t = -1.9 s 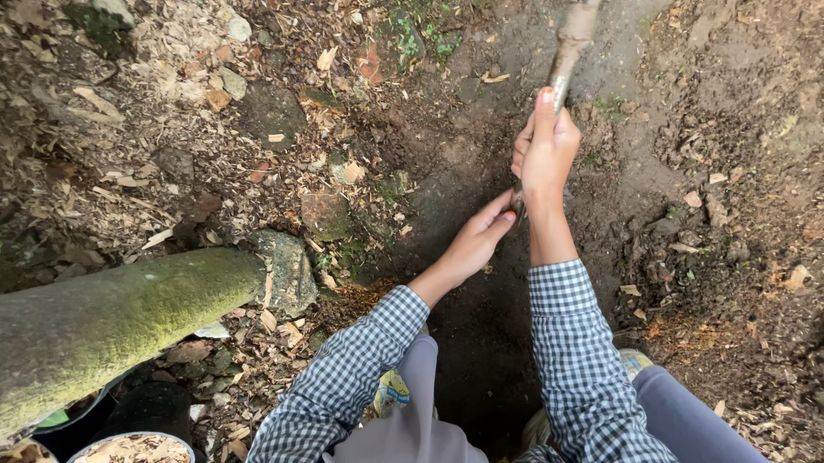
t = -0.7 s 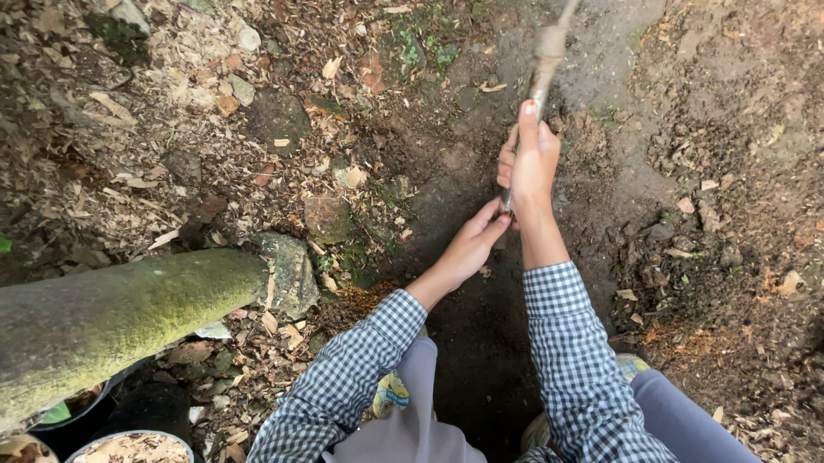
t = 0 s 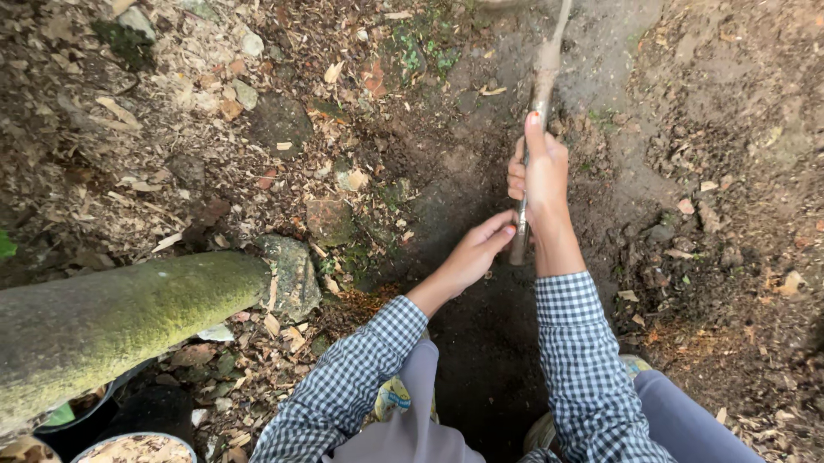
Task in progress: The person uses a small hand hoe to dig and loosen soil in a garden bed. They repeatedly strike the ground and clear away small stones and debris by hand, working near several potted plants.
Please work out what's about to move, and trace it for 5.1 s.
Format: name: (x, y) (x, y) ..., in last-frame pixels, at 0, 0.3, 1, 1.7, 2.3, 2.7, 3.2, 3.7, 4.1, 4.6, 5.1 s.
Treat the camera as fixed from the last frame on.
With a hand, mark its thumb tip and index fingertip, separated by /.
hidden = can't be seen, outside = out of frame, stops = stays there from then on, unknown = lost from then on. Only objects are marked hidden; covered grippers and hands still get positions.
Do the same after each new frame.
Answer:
small metal hand hoe: (547, 62) (529, 46) (531, 84) (517, 69) (534, 81) (532, 83) (528, 90) (501, 86) (512, 92) (512, 93) (509, 99)
left hand: (510, 226)/(522, 212) (512, 221)/(524, 206) (515, 226)/(526, 221) (527, 229)/(537, 222) (525, 237)/(535, 236) (525, 236)/(534, 244) (523, 239)/(537, 236) (513, 232)/(527, 222) (518, 236)/(536, 243) (463, 219)/(450, 216) (379, 72)/(353, 29)
right hand: (535, 112)/(523, 151) (522, 102)/(516, 141) (523, 135)/(516, 173) (518, 130)/(521, 167) (531, 134)/(523, 173) (530, 133)/(522, 174) (525, 143)/(520, 181) (501, 142)/(499, 180) (511, 149)/(507, 184) (496, 146)/(500, 161) (423, 41)/(419, 14)

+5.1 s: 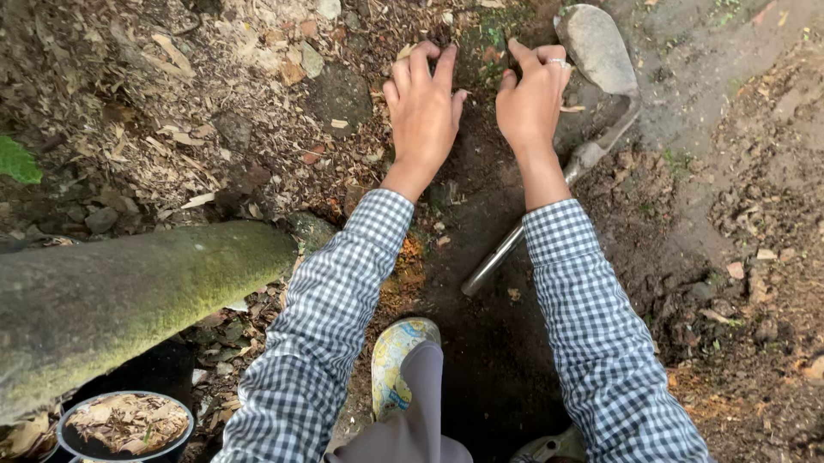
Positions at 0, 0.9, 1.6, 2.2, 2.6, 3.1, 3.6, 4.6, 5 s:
small metal hand hoe: (587, 157) (587, 157) (587, 157) (584, 127) (579, 136) (585, 144) (591, 92) (582, 173) (582, 173)
left hand: (459, 96)/(446, 49) (465, 88)/(446, 33) (529, 214)/(526, 178) (536, 257)/(524, 253) (530, 264)/(519, 255) (525, 278)/(516, 268) (540, 240)/(529, 228) (526, 261)/(524, 227) (451, 98)/(428, 53)
right hand: (510, 73)/(513, 45) (508, 75)/(509, 54) (563, 166)/(603, 155) (554, 149)/(550, 162) (535, 162)/(544, 170) (538, 177)/(543, 183) (544, 130)/(561, 143) (602, 199)/(645, 184) (513, 112)/(516, 75)

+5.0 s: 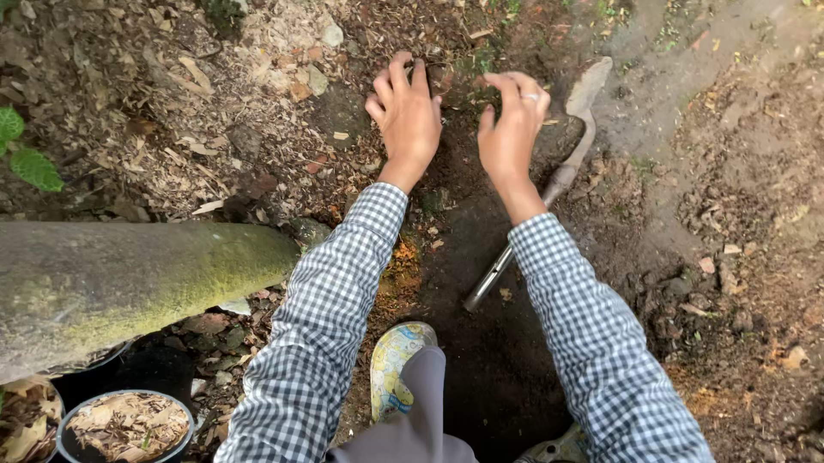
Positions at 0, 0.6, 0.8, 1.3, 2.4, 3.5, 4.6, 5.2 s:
small metal hand hoe: (564, 176) (564, 176) (564, 176) (564, 176) (564, 176) (564, 176) (580, 150) (560, 129)
mossy red brick chunk: (461, 67) (446, 66) (449, 65) (452, 74) (329, 85) (215, 134) stops
left hand: (436, 99)/(416, 60) (436, 105)/(419, 65) (440, 109)/(423, 62) (440, 113)/(428, 71) (300, 126)/(313, 126) (373, 162)/(390, 175) (541, 241)/(531, 218) (526, 194)/(532, 219)
right hand: (490, 110)/(490, 76) (482, 99)/(462, 61) (481, 106)/(465, 67) (476, 130)/(465, 88) (373, 128)/(363, 93) (428, 131)/(422, 135) (562, 177)/(558, 178) (574, 130)/(548, 133)

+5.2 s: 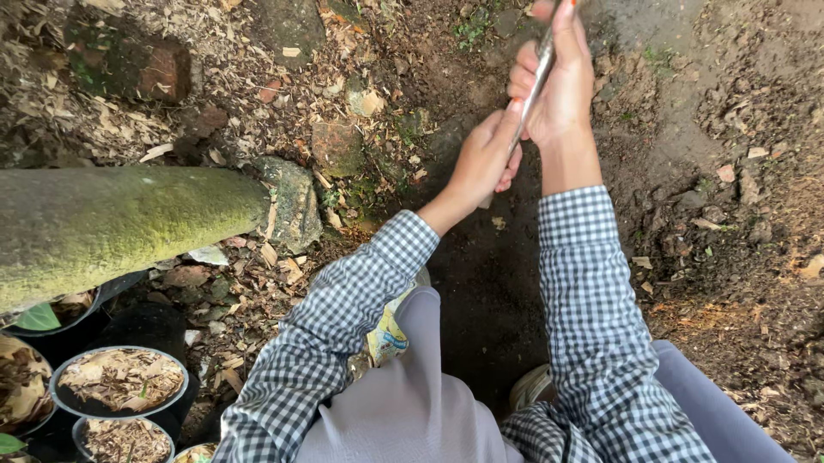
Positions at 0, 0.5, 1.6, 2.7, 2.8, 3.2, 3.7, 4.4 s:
small metal hand hoe: (556, 19) (582, 13) outside outside outside outside outside outside
left hand: (514, 110)/(523, 141) (516, 154)/(523, 175) (512, 126)/(522, 151) (511, 117)/(512, 141) (513, 124)/(515, 144) (516, 131)/(517, 151) (519, 135)/(527, 153) (517, 135)/(525, 151)
right hand: (572, 14)/(540, 25) (565, 48)/(542, 83) outside/(555, 28) outside/(562, 20) outside/(537, 19) outside/(556, 15) outside/(539, 18) outside/(549, 23)

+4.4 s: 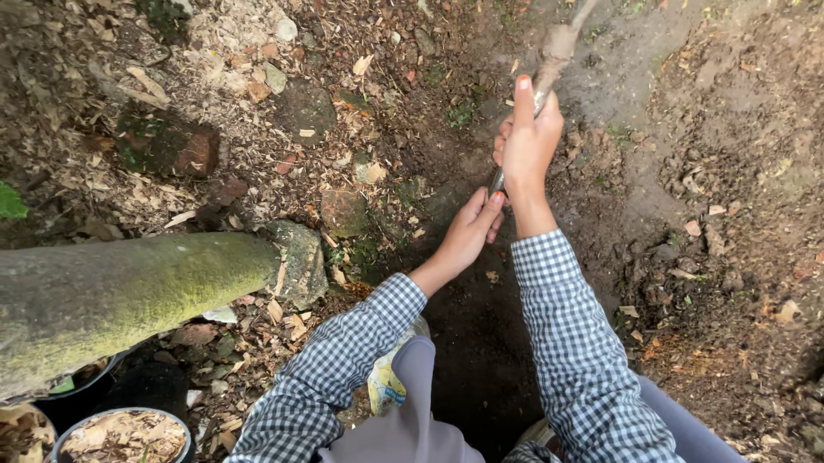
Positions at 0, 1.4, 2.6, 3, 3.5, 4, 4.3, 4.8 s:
small metal hand hoe: (558, 48) (559, 38) (517, 16) (542, 60) (621, 169) (634, 220) (762, 259) (713, 117)
left hand: (497, 197)/(506, 210) (503, 200)/(513, 212) (485, 185)/(499, 200) (499, 211)/(510, 219) (538, 262)/(545, 271) (563, 266)/(568, 276) (616, 262)/(610, 246) (575, 182)/(556, 178)
right hand: (521, 82)/(518, 105) (531, 73)/(527, 104) (493, 63)/(492, 82) (512, 94)/(515, 112) (546, 181)/(562, 193) (549, 158)/(538, 204) (605, 145)/(583, 193) (593, 52)/(563, 98)

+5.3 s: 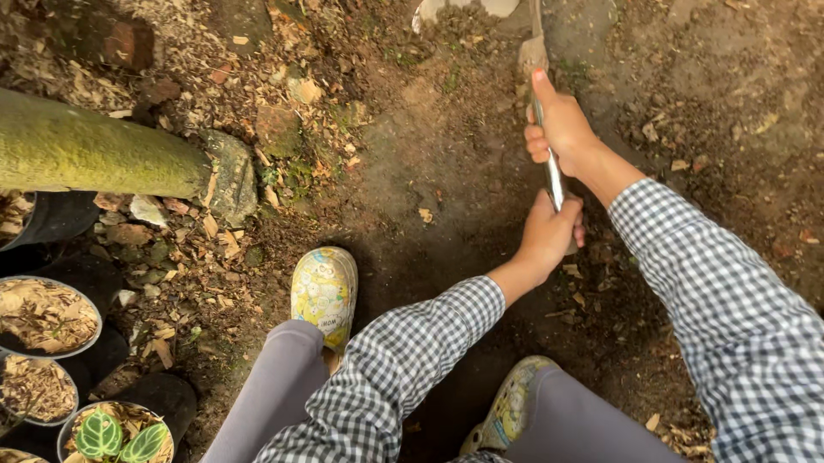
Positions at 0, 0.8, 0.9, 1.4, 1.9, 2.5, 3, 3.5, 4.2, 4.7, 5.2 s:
small metal hand hoe: (533, 57) (495, 86) (474, 64) (507, 90) (519, 99) (542, 79) (528, 126) stops
small brown stone: hidden hidden hidden hidden (449, 92) (449, 92) (449, 92) (457, 86) (279, 118) (166, 104) (131, 117)
left hand: (577, 200)/(574, 200) (544, 156)/(546, 159) (555, 167)/(563, 166) (551, 167)/(549, 170) (594, 212)/(594, 216) (576, 208)/(572, 208) (512, 211)/(493, 188) (474, 181)/(461, 166) (307, 126)/(316, 125) (185, 144)/(176, 127) (287, 104)/(272, 71)
right hand: (541, 69)/(538, 116) (483, 53)/(501, 99) (480, 68)/(501, 111) (501, 57)/(502, 95) (526, 105)/(531, 153) (548, 87)/(543, 132) (482, 103)/(495, 93) (469, 86)/(484, 70) (310, 108)/(315, 108) (203, 108)/(197, 83) (273, 72)/(254, 79)

